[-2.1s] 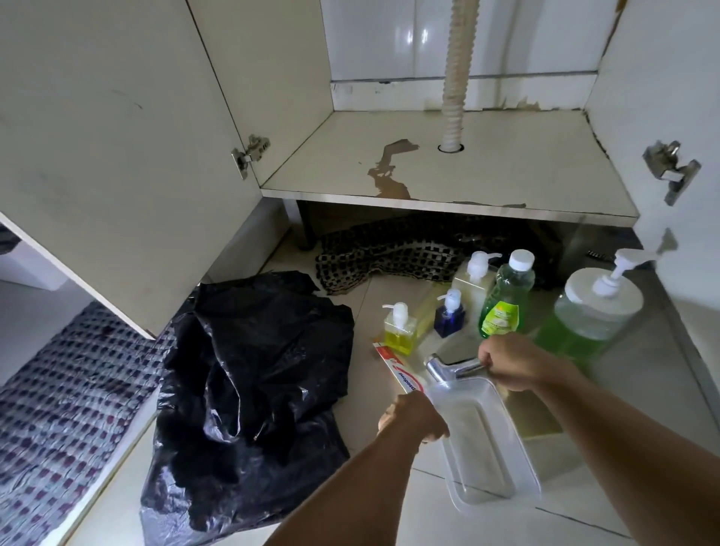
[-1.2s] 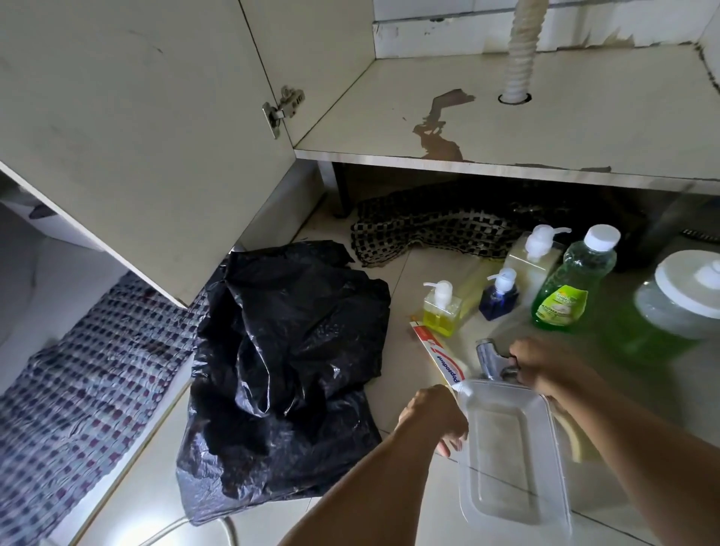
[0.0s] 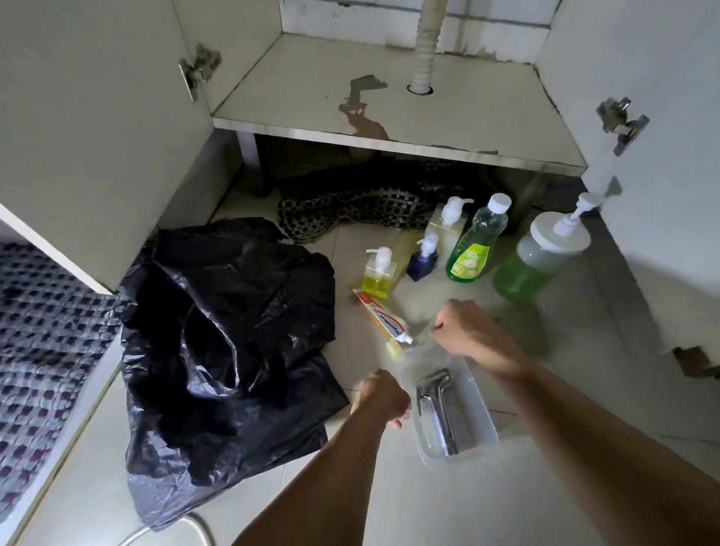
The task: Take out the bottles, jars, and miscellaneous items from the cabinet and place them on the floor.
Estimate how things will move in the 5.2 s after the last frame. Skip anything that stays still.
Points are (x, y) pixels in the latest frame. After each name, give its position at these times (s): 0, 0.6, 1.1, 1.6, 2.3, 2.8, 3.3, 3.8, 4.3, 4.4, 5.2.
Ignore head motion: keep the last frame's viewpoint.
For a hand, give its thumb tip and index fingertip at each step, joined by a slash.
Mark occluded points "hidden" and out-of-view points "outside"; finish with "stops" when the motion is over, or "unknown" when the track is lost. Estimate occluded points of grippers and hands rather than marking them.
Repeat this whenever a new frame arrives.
clear plastic container: (448, 403) (427, 421) (449, 414) (434, 400) (444, 392) (450, 395) (452, 410) (448, 403) (476, 369) (503, 333) hidden
chrome sprayer head: (439, 408) (439, 408) (439, 408) (439, 408) (439, 408) (439, 408) (439, 408) (439, 408) (497, 361) (542, 311) hidden
red and white toothpaste tube: (384, 316) (374, 302) (399, 280) (488, 420) (460, 424) (468, 428) (468, 428) (468, 428) (482, 326) (533, 247) hidden
orange-handled brush: (386, 337) (368, 306) (399, 283) (465, 403) (419, 395) (415, 394) (437, 389) (435, 428) (459, 391) (487, 350) hidden
left hand: (401, 408)/(395, 409) (403, 411)/(405, 408) (403, 405)/(401, 408) (404, 414)/(402, 413) (402, 412)/(400, 409) (410, 409)/(410, 402) (407, 418)/(409, 402) (414, 416)/(417, 422) (434, 367)/(442, 377) (456, 314)/(468, 336) unknown
right hand: (435, 330)/(446, 335) (393, 326)/(389, 324) (413, 302)/(421, 293) (475, 407)/(471, 389) (440, 401)/(455, 408) (420, 389)/(421, 387) (432, 394)/(448, 396) (461, 369)/(474, 373) (520, 358)/(526, 366) (579, 308)/(590, 320) unknown

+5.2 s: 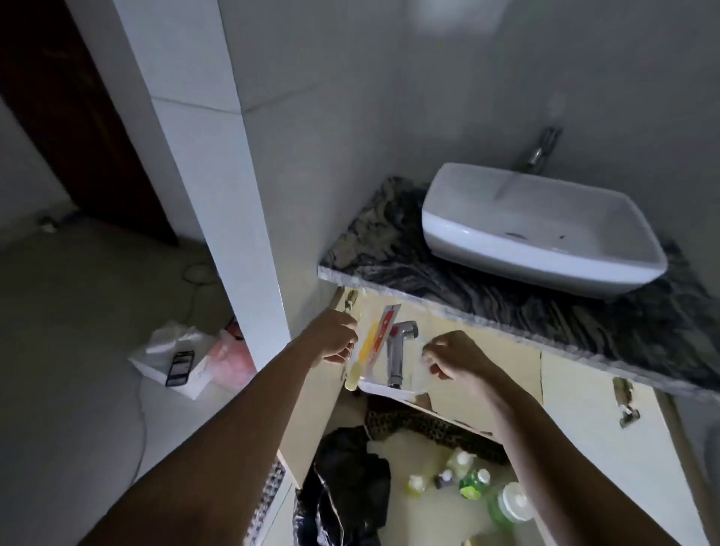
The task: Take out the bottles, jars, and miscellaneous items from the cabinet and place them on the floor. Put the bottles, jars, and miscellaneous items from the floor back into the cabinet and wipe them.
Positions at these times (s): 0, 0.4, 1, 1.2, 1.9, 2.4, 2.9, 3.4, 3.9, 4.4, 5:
clear plastic container: (388, 352) (376, 269) (362, 253) (362, 254) (359, 255) (359, 255) (359, 255) hidden hidden hidden hidden
chrome sprayer head: (397, 351) (384, 265) (371, 249) (369, 251) (371, 255) (371, 255) (371, 255) hidden hidden hidden hidden
red and white toothpaste tube: (381, 335) (374, 255) (364, 242) (362, 242) (363, 248) (363, 248) (363, 248) hidden hidden hidden hidden
orange-handled brush: (362, 356) (358, 272) (343, 251) (341, 250) (341, 253) (341, 253) (341, 253) hidden hidden hidden hidden
large round pump bottle of green soap: (512, 504) (512, 504) (512, 504) (512, 504) (512, 504) (512, 504) (512, 504) (512, 504) (512, 504) (517, 502) (517, 487)
left hand: (353, 337)/(361, 323) (349, 264)/(350, 260) (343, 231)/(344, 236) (343, 229)/(341, 234) (383, 283)/(377, 283) (478, 495)/(466, 492) outside outside (492, 545)/(492, 515) (500, 521)/(503, 489) (495, 501)/(506, 473)
right hand: (428, 355)/(426, 367) (402, 272)/(401, 279) (385, 257)/(379, 256) (383, 258)/(376, 256) (419, 311)/(420, 312) (537, 541)/outside outside outside (505, 524)/(519, 524) (497, 501)/(524, 495) (506, 487)/(521, 478)

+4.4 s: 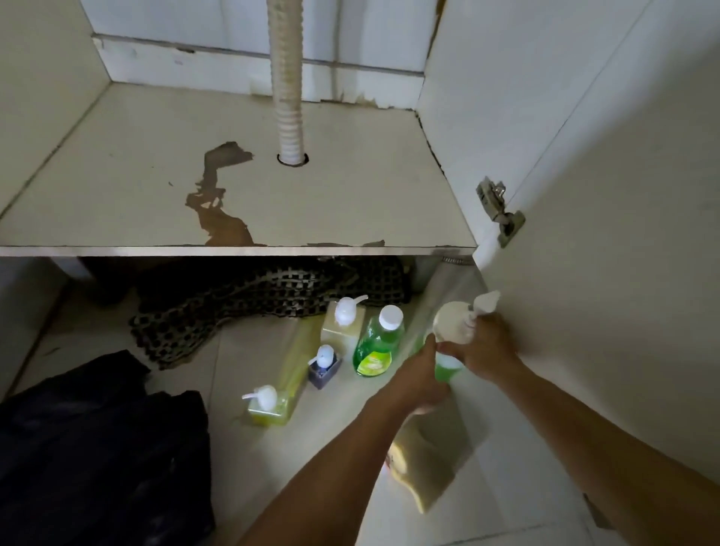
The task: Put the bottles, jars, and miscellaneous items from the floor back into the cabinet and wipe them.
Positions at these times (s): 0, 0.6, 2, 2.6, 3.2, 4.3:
large round pump bottle of green soap: (453, 338) (464, 305) (423, 130) stops
green dish soap bottle: (378, 343) (378, 343) (378, 343) (378, 343) (378, 345) (442, 277)
cream square pump bottle: (342, 328) (342, 328) (342, 328) (342, 328) (342, 325) (360, 285)
left hand: (442, 383)/(430, 328) (432, 351)/(436, 285) (396, 164)/(402, 117) (334, 293)/(332, 262) (340, 349)/(328, 294) (369, 298)/(354, 239)
right hand: (427, 352)/(462, 322) (449, 306)/(470, 276) (428, 99)/(454, 74) (426, 262)/(416, 243) (380, 358)/(383, 314) (439, 263)/(459, 241)

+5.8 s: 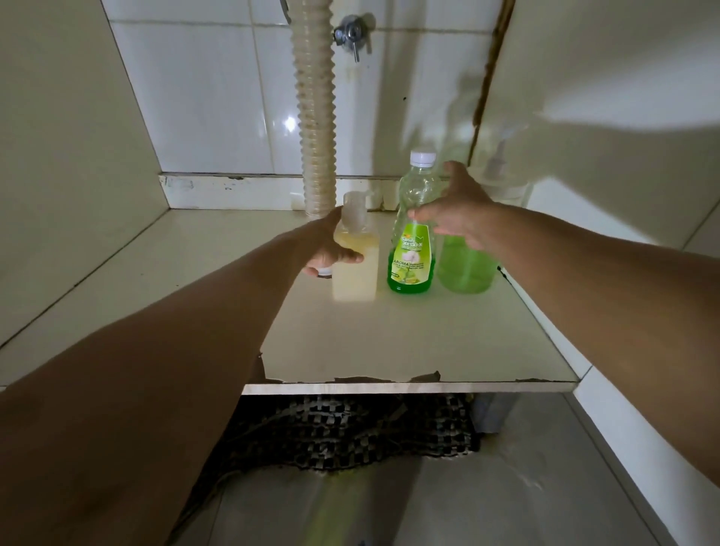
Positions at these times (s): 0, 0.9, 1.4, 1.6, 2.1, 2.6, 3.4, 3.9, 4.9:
small yellow pump bottle: hidden outside outside outside (232, 475) (237, 317) (275, 264) stops
small blue pump bottle: hidden outside outside outside (361, 482) (313, 310) (314, 268) stops
left hand: (365, 257)/(341, 204) outside outside outside (230, 474)/(230, 416) (241, 306)/(231, 268) (276, 260)/(267, 236) (274, 294)/(272, 265) (352, 444)/(345, 365)
right hand: (405, 214)/(435, 168) outside/(351, 526) outside outside (354, 439)/(381, 434) (306, 267)/(312, 261) (313, 224)/(311, 221) (319, 272)/(319, 276) outside

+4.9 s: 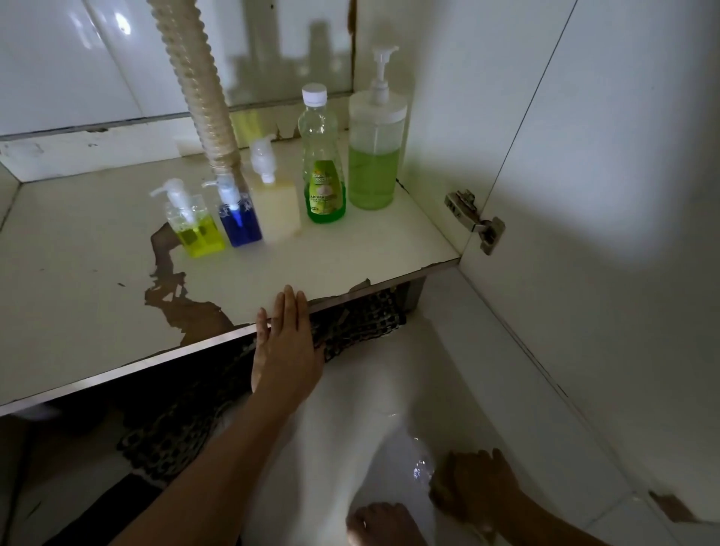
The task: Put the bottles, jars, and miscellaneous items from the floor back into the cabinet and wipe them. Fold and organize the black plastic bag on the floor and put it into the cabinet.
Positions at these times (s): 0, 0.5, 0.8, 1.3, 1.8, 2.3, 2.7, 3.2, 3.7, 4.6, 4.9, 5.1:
worn yellow-brown sponge: (452, 486) (429, 363) (390, 240) (388, 253) (395, 244) stops
left hand: (317, 348)/(295, 295) (319, 366)/(292, 308) (327, 349)/(298, 289) (327, 352)/(300, 287) (370, 353)/(356, 301) outside/(247, 538) outside outside outside unknown
right hand: (370, 525)/(374, 519) (401, 360)/(426, 339) (390, 241)/(388, 214) (373, 247)/(362, 221) (421, 378)/(419, 370) (309, 491)/(302, 477) outside outside outside unknown

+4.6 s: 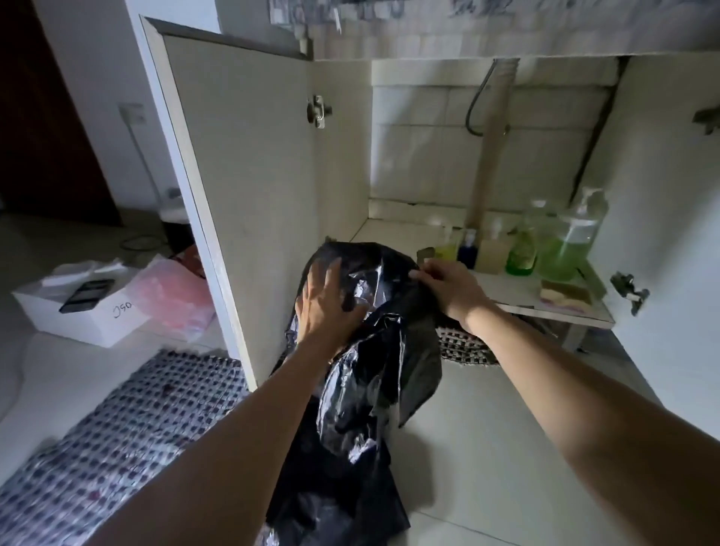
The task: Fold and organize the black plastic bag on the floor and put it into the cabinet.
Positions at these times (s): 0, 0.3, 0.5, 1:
black plastic bag: (371, 332) (381, 323) (379, 346) (318, 353)
left hand: (370, 299)/(339, 257) (366, 337)/(344, 314) (355, 324)/(351, 331) (288, 260)/(286, 259)
right hand: (408, 272)/(412, 290) (426, 277)/(425, 281) (391, 296)/(403, 305) (356, 355)/(384, 345)

